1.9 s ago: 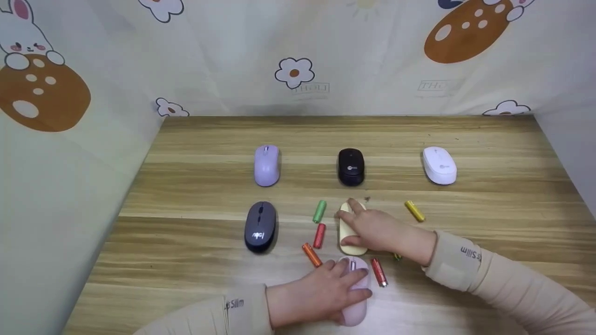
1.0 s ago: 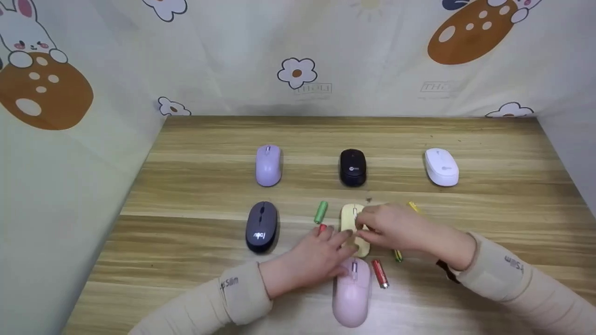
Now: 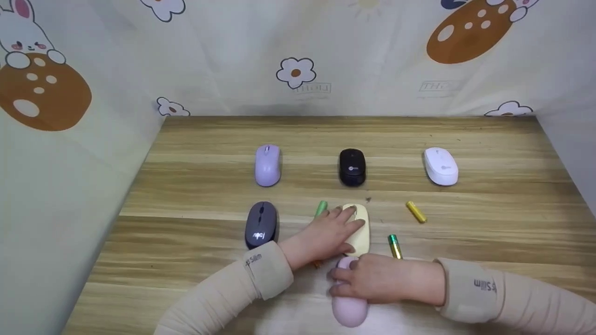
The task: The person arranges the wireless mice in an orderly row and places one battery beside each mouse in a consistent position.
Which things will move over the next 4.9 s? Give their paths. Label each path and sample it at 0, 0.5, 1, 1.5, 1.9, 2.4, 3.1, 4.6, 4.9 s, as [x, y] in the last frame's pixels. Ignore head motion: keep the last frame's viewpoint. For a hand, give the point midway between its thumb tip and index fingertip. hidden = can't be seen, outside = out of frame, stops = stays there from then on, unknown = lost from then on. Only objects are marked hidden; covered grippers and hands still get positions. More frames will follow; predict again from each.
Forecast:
pink wireless mouse: [350, 292] [350, 292] [353, 293] [378, 272] [444, 232] [463, 233] stops
yellow battery: [416, 212] [416, 212] [416, 212] [416, 212] [416, 212] [416, 212] [416, 212] [411, 207] [408, 201]
right hand: [338, 295] [340, 295] [344, 295] [372, 273] [439, 240] [461, 240] [451, 215] [407, 209] [409, 212]

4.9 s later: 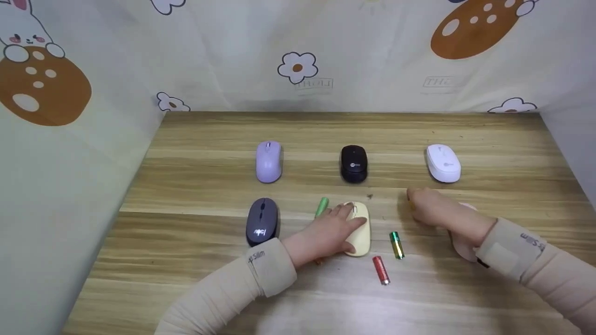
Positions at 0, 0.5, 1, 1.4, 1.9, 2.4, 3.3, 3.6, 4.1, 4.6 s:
yellow battery: [410, 198] [411, 195] [422, 152] [473, 145] [474, 158] [469, 159] [463, 169] stops
right hand: [410, 209] [407, 201] [418, 156] [465, 148] [469, 161] [461, 163] [460, 153] [420, 179] [389, 239] [388, 244]

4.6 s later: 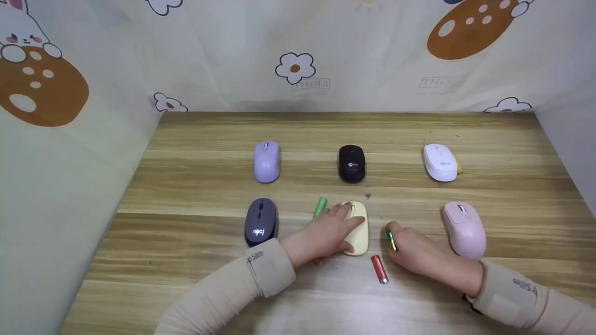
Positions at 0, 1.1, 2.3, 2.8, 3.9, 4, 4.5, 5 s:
green and gold battery: [392, 242] [494, 204] [484, 223] stops
red battery with silver tip: [379, 269] [379, 269] [379, 269] [379, 269] [381, 261] [383, 253] [393, 165] [374, 154]
right hand: [385, 243] [484, 212] unknown

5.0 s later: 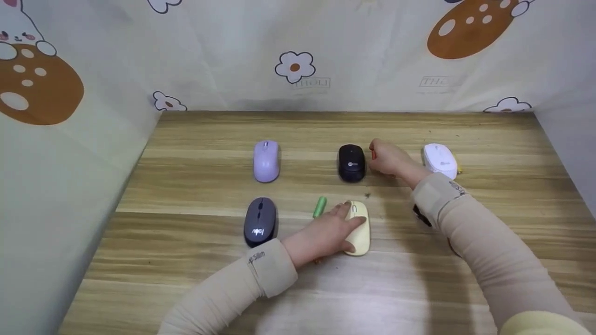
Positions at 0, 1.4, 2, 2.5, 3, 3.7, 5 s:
right hand: [369, 160] [364, 161] [366, 163] [343, 199] [317, 211] [319, 198] [315, 237]

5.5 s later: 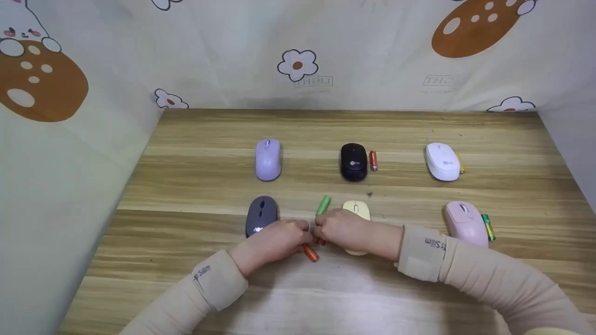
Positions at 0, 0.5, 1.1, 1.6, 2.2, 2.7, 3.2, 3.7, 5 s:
red battery: [321, 240] [320, 220] [383, 229] [379, 228] [378, 228] [381, 233] hidden hidden hidden
light green battery: [323, 206] [323, 206] [323, 206] [323, 206] [323, 206] [323, 206] [323, 206] hidden [302, 159]
left hand: [304, 249] [303, 250] [309, 250] [281, 217] [272, 218] [273, 218] [292, 213] [322, 212] [302, 161]
right hand: [319, 238] [319, 221] [372, 226] [371, 226] [370, 224] [367, 215] [348, 228] [345, 231] [343, 231]

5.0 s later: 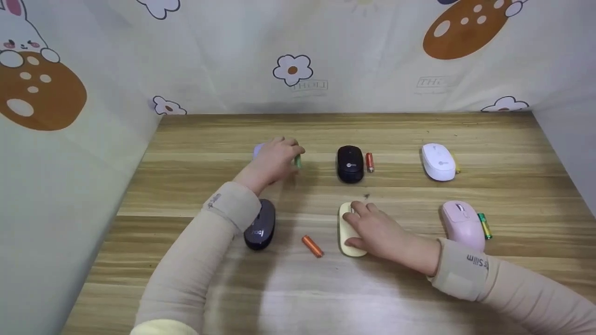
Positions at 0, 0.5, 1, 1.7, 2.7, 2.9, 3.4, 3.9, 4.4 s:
left hand: [298, 164] [287, 168] [288, 165] [309, 231] [312, 253] [311, 252] [304, 248] [295, 229] [294, 219]

